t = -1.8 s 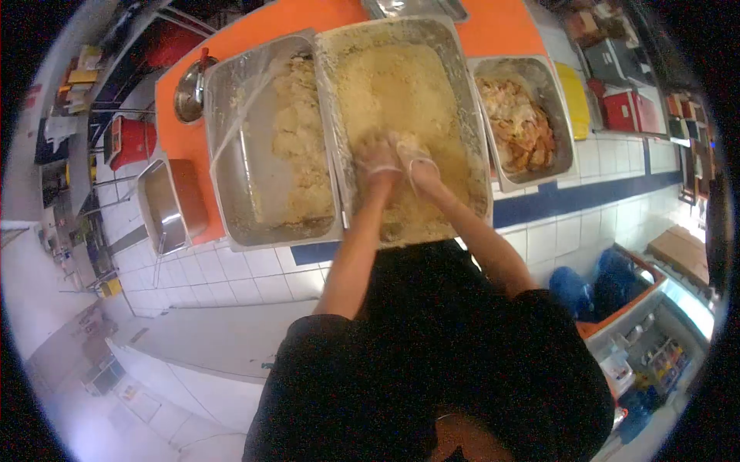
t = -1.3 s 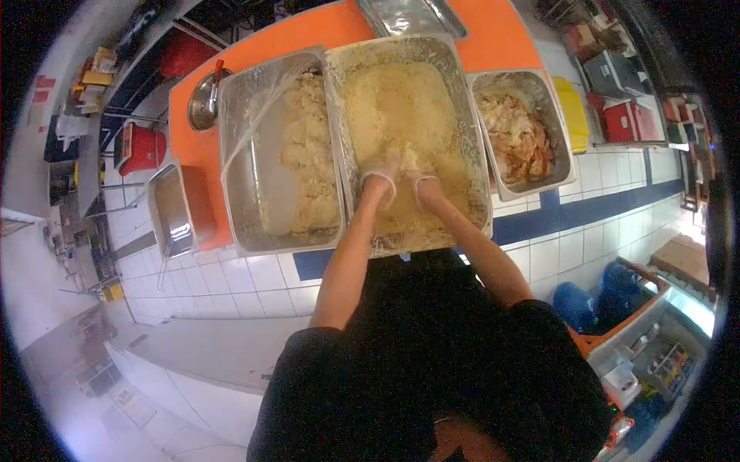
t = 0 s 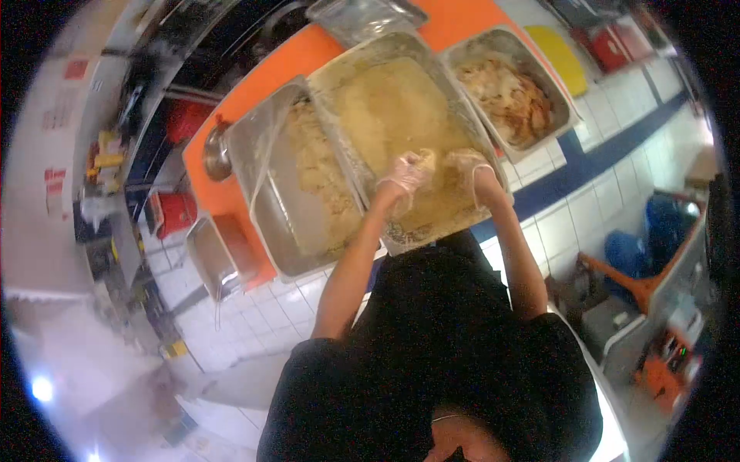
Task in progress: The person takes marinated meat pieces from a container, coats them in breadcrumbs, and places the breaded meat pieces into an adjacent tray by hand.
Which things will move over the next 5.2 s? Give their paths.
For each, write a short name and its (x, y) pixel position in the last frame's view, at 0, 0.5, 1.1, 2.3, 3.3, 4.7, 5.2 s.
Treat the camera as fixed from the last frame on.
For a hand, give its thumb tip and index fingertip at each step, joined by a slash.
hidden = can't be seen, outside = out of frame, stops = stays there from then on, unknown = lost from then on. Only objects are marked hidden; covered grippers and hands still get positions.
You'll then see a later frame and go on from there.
breaded meat piece: (425, 159) (400, 170) (312, 177) hidden hidden hidden hidden
breaded meat piece: (454, 163) (436, 166) (343, 170) hidden hidden hidden hidden
breaded meat piece: hidden hidden hidden hidden hidden (400, 147) (413, 127)
left hand: (424, 169)/(419, 163) (407, 161)/(405, 154) (293, 164)/(310, 157) (370, 151)/(366, 139) (429, 189)/(410, 172) (394, 147)/(384, 150) (423, 129)/(409, 132)
right hand: (454, 163)/(451, 158) (450, 178)/(446, 166) (349, 170)/(349, 156) (425, 190)/(429, 182) (457, 191)/(457, 190) (451, 168)/(454, 170) (444, 152)/(440, 145)

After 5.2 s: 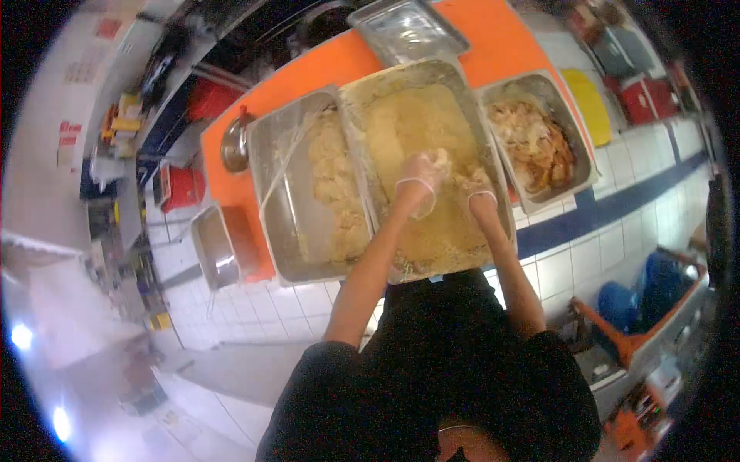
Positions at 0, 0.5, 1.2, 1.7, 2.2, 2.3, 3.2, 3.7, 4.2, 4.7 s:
breaded meat piece: (437, 162) (395, 200) (325, 211) hidden hidden hidden hidden hidden hidden hidden
breaded meat piece: (468, 181) (421, 206) (325, 211) hidden hidden hidden hidden hidden hidden hidden
left hand: (446, 166)/(432, 165) (387, 201)/(393, 189) (328, 218)/(329, 211) (294, 229)/(293, 220) (321, 237)/(322, 226) (337, 231)/(336, 219) (455, 225)/(451, 223) (447, 221)/(443, 217) (459, 240)/(456, 235) (428, 246)/(419, 241)
right hand: (462, 189)/(459, 181) (420, 217)/(421, 201) (327, 220)/(331, 213) (397, 193)/(398, 183) (430, 190)/(431, 182) (430, 210)/(430, 202) (427, 191)/(421, 174) (429, 198)/(422, 179) (444, 179)/(438, 166) (504, 117)/(503, 115)

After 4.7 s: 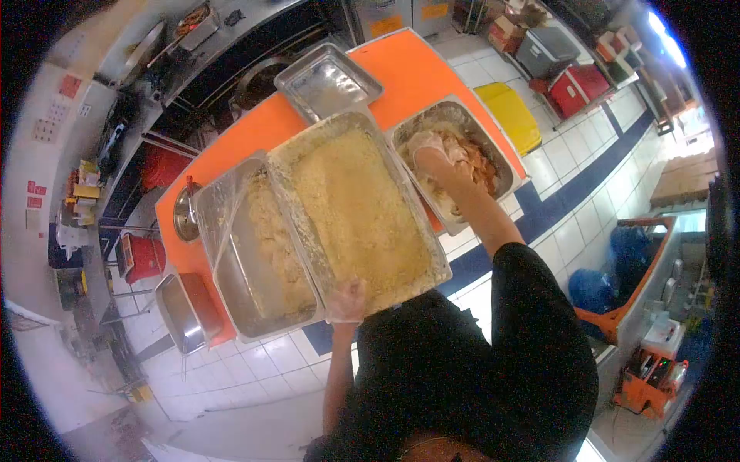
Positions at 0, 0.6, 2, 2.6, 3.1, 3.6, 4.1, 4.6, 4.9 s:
right hand: (418, 151)/(418, 149) (466, 175)/(461, 166) (415, 152)/(416, 148) (432, 147)/(426, 140) (470, 151)/(471, 145) (450, 201)/(451, 199) (443, 188)/(445, 187) (466, 195)/(461, 188) (469, 168)/(467, 159)

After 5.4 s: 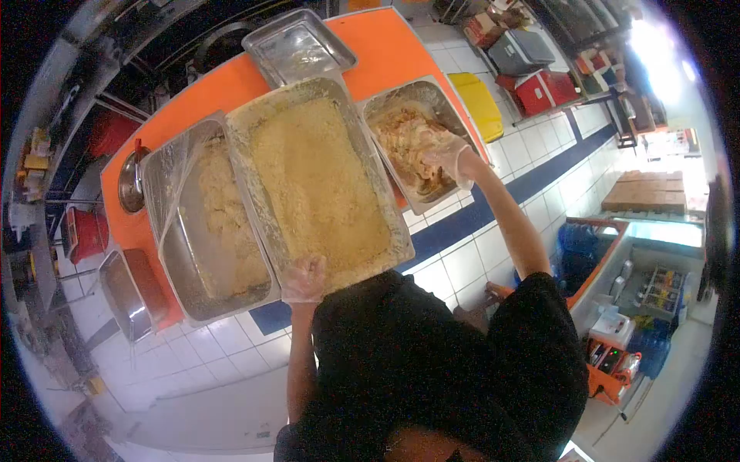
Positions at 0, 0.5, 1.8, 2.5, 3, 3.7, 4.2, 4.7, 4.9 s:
pale marinated meat piece: hidden hidden (360, 114) (327, 154) stops
right hand: (431, 160)/(425, 150) (430, 104)/(431, 97) (373, 113)/(356, 105) (379, 191)/(370, 182) (406, 147)/(403, 143) (407, 142)/(402, 136) (434, 98)/(432, 90) (390, 132)/(391, 129) (407, 122)/(407, 120)

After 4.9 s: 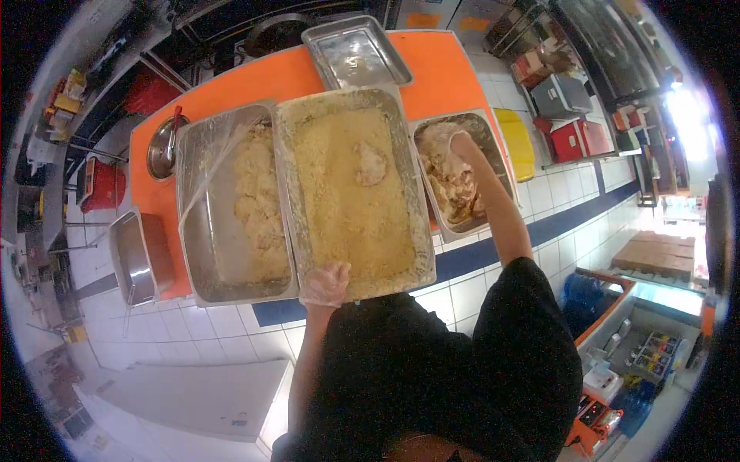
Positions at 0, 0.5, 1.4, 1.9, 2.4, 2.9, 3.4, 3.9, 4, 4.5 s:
pinkish marinated meat piece: hidden hidden (374, 149) (333, 168) stops
right hand: (450, 150)/(451, 148) (453, 150)/(454, 148) (384, 141)/(386, 139) (377, 177)/(370, 171) (457, 164)/(454, 159) (489, 139)/(484, 129) (467, 166)/(462, 158) (489, 135)/(491, 134) (484, 131)/(486, 131) (444, 148)/(448, 151)

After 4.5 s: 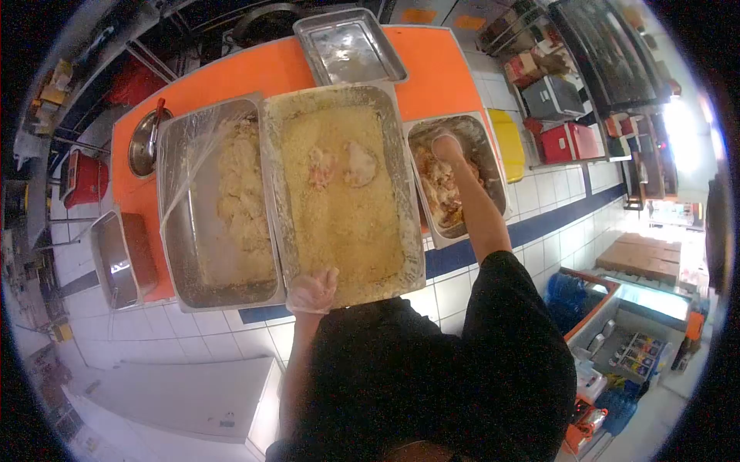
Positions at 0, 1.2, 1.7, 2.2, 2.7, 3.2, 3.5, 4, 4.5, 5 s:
marinated meat piece: hidden hidden hidden hidden hidden hidden (438, 147) (469, 135) (369, 232) (381, 220)
left hand: (332, 273)/(324, 277) (333, 273)/(325, 274) (336, 273)/(328, 275) (333, 276)/(327, 276) (332, 271)/(323, 278) (331, 273)/(321, 278) (333, 277)/(324, 279) (333, 279)/(323, 279) (332, 284)/(322, 286) (327, 296)/(322, 293)
right hand: (436, 149)/(440, 152) (434, 147)/(437, 144) (464, 143)/(466, 138) (434, 146)/(438, 144) (456, 154)/(459, 154) (435, 149)/(439, 150) (451, 145)/(455, 143) (493, 117)/(479, 109) (383, 216)/(374, 205) (374, 205)/(377, 201)

